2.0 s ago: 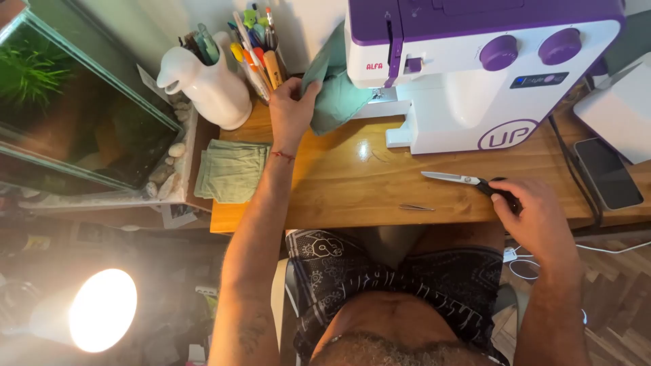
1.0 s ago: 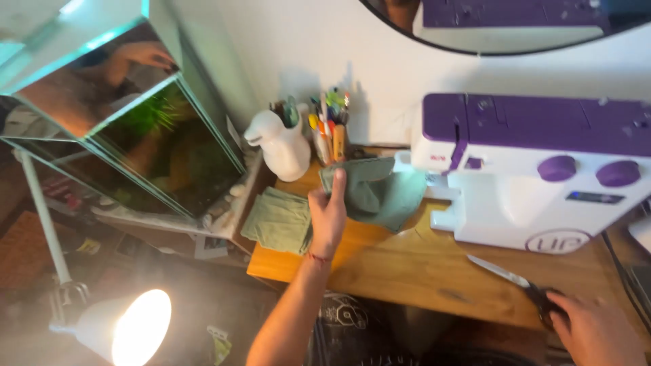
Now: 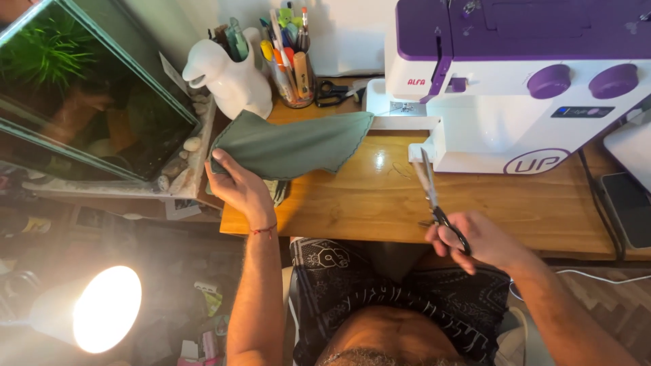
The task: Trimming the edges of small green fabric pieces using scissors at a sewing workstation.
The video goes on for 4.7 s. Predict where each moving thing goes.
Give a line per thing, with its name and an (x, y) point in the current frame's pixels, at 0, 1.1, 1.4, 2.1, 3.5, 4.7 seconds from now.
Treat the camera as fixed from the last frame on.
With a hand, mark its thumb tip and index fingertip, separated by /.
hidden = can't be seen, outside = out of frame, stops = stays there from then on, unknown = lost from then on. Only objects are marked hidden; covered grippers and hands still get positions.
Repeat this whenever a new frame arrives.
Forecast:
green fabric piece: (290, 145) (300, 157) (271, 160) (282, 170) (280, 166) (436, 240)
large black-handled scissors: (434, 203) (447, 199) (424, 200) (378, 184) (379, 175) (500, 158)
left hand: (220, 159)/(239, 166) (358, 129)/(356, 130) (329, 123)/(323, 131) (354, 157)/(349, 160) (353, 157)/(344, 157) (438, 202)/(422, 180)
right hand: (433, 228)/(434, 243) (442, 220)/(441, 242) (422, 224)/(426, 247) (375, 204)/(387, 221) (375, 201)/(394, 210) (433, 201)/(440, 199)

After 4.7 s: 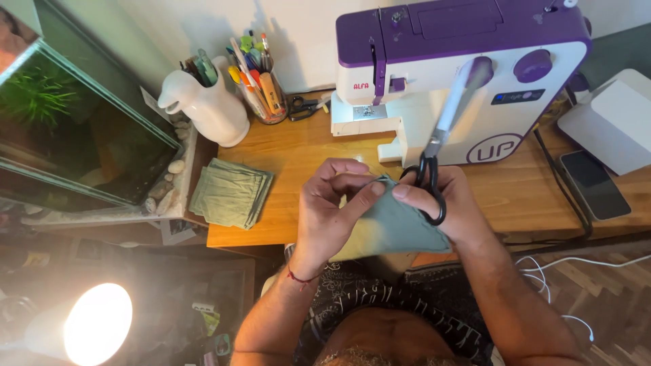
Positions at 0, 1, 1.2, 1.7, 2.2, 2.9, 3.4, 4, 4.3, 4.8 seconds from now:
green fabric piece: (392, 226) (375, 220) (372, 222) (374, 226) (377, 226) (391, 249) (371, 236) (369, 227) (374, 231) (374, 230)
large black-handled scissors: (434, 142) (413, 232) (415, 231) (415, 229) (418, 229) (461, 169) (424, 152) (419, 183) (420, 180) (425, 183)
left hand: (383, 188)/(368, 170) (355, 183)/(358, 172) (354, 186)/(356, 174) (354, 190)/(353, 176) (359, 192)/(359, 182) (390, 178)/(388, 169) (385, 188)/(382, 185) (358, 185)/(361, 173) (365, 189)/(368, 192) (365, 190)/(369, 190)
right hand: (389, 191)/(397, 189) (442, 272)/(447, 274) (435, 277)/(449, 277) (426, 279)/(453, 274) (426, 278)/(462, 274) (385, 203)/(398, 176) (375, 193)/(389, 182) (389, 223)/(452, 202) (391, 213)/(454, 201) (400, 211)/(470, 212)

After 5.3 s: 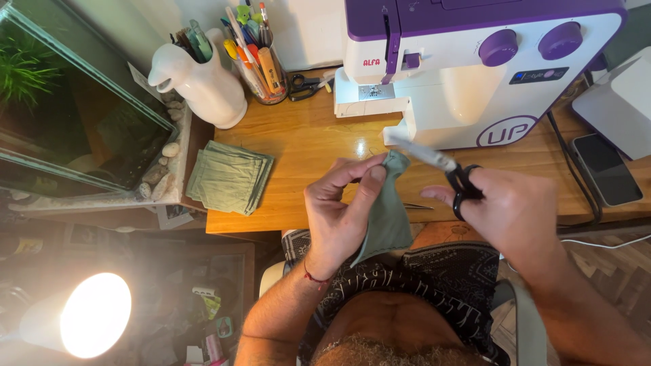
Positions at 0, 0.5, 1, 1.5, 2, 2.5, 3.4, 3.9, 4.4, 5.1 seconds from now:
green fabric piece: (387, 216) (389, 218) (388, 220) (383, 203) (386, 209) (387, 211) (387, 218) (397, 203) (397, 204) (396, 212)
large black-handled scissors: (446, 165) (483, 121) (490, 126) (468, 131) (431, 161) (434, 165) (514, 128) (475, 114) (476, 117) (455, 100)
left hand: (379, 173)/(382, 159) (392, 168)/(394, 157) (308, 122)/(261, 65) (374, 162)/(374, 159) (381, 172)/(385, 172) (381, 174)/(383, 175) (387, 178)/(405, 169) (392, 146)/(390, 135) (384, 165)/(387, 165) (384, 169)/(394, 172)
right hand: (424, 196)/(484, 206) (398, 176)/(406, 158) (403, 183)/(412, 169) (409, 162)/(432, 161) (402, 198)/(473, 179) (406, 193)/(485, 198) (431, 169)/(429, 145) (400, 174)/(400, 161) (391, 165)/(397, 158) (402, 164)/(405, 159)

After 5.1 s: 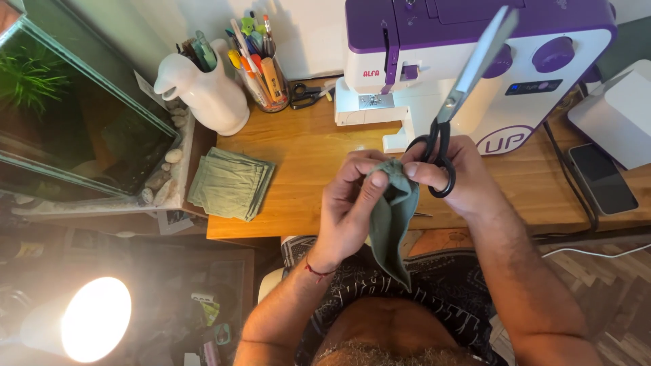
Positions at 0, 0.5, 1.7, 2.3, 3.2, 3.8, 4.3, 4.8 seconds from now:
green fabric piece: (393, 213) (393, 220) (381, 211) (381, 216) (412, 212) (391, 208) (392, 212) (398, 209)
large black-handled scissors: (450, 107) (462, 129) (479, 201) (481, 200) (481, 175) (468, 174) (476, 126) (508, 139)
left hand: (381, 172)/(391, 175) (396, 190)/(395, 186) (377, 191)/(395, 190) (382, 201)/(395, 196) (406, 190)/(414, 186) (286, 140)/(234, 99) (406, 194)/(403, 161) (394, 193)/(383, 171)
right hand: (399, 168)/(402, 163) (402, 175)/(414, 173) (465, 225)/(548, 246) (466, 249)/(522, 246) (410, 202)/(419, 183) (404, 195)/(419, 189) (405, 185)/(406, 168) (420, 199)/(428, 187)

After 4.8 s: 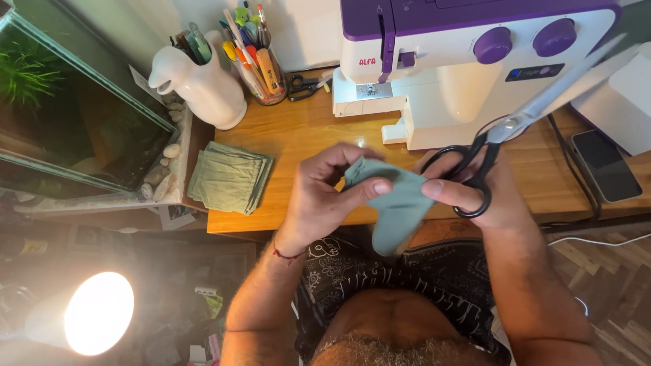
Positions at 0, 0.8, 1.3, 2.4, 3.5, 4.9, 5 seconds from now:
green fabric piece: (395, 201) (399, 206) (394, 217) (387, 217) (377, 224) (402, 218) (400, 218)
large black-handled scissors: (506, 128) (512, 161) (450, 188) (465, 148) (614, 65) (422, 149) (425, 146)
left hand: (390, 186)/(378, 164) (370, 225)/(375, 224) (381, 216)/(394, 214) (374, 204)/(372, 204) (371, 209)/(373, 193) (395, 180)/(389, 167) (386, 175)/(381, 168)
right hand: (417, 192)/(425, 179) (471, 206)/(491, 171) (414, 225)/(407, 213) (407, 202)/(409, 189) (501, 86)/(503, 95) (382, 205)/(401, 208) (378, 203)/(398, 207)

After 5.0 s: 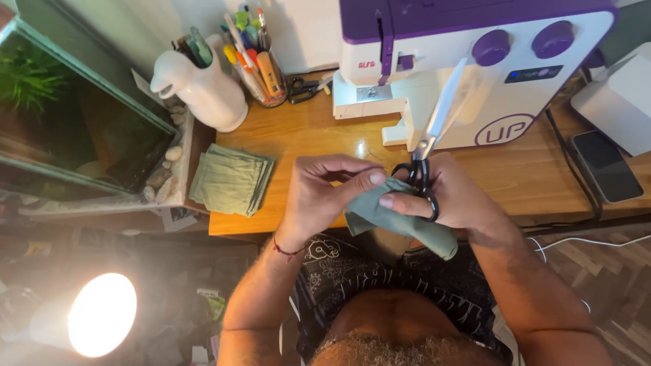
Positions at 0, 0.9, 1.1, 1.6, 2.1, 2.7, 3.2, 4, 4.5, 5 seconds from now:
green fabric piece: (400, 219) (396, 201) (387, 191) (396, 184) (392, 185) (393, 178) (400, 205) (391, 193) (392, 205) (388, 196)
large black-handled scissors: (424, 146) (434, 129) (501, 143) (433, 182) (431, 185) (448, 178) (476, 124) (456, 107) (432, 112) (434, 107)
left hand: (385, 176)/(381, 169) (360, 172)/(361, 168) (345, 167)/(343, 157) (362, 175)/(355, 166) (365, 174)/(358, 164) (355, 170)/(354, 164) (367, 154)/(368, 140) (305, 132)/(310, 138) (380, 154)/(375, 155) (385, 185)/(367, 157)
right hand: (377, 203)/(397, 207) (394, 171)/(413, 162) (449, 168)/(505, 181) (411, 210)/(467, 216) (409, 214)/(462, 220) (421, 223)/(442, 231) (406, 188)/(407, 171) (401, 165)/(404, 162) (378, 168)/(382, 163) (396, 172)/(396, 163)

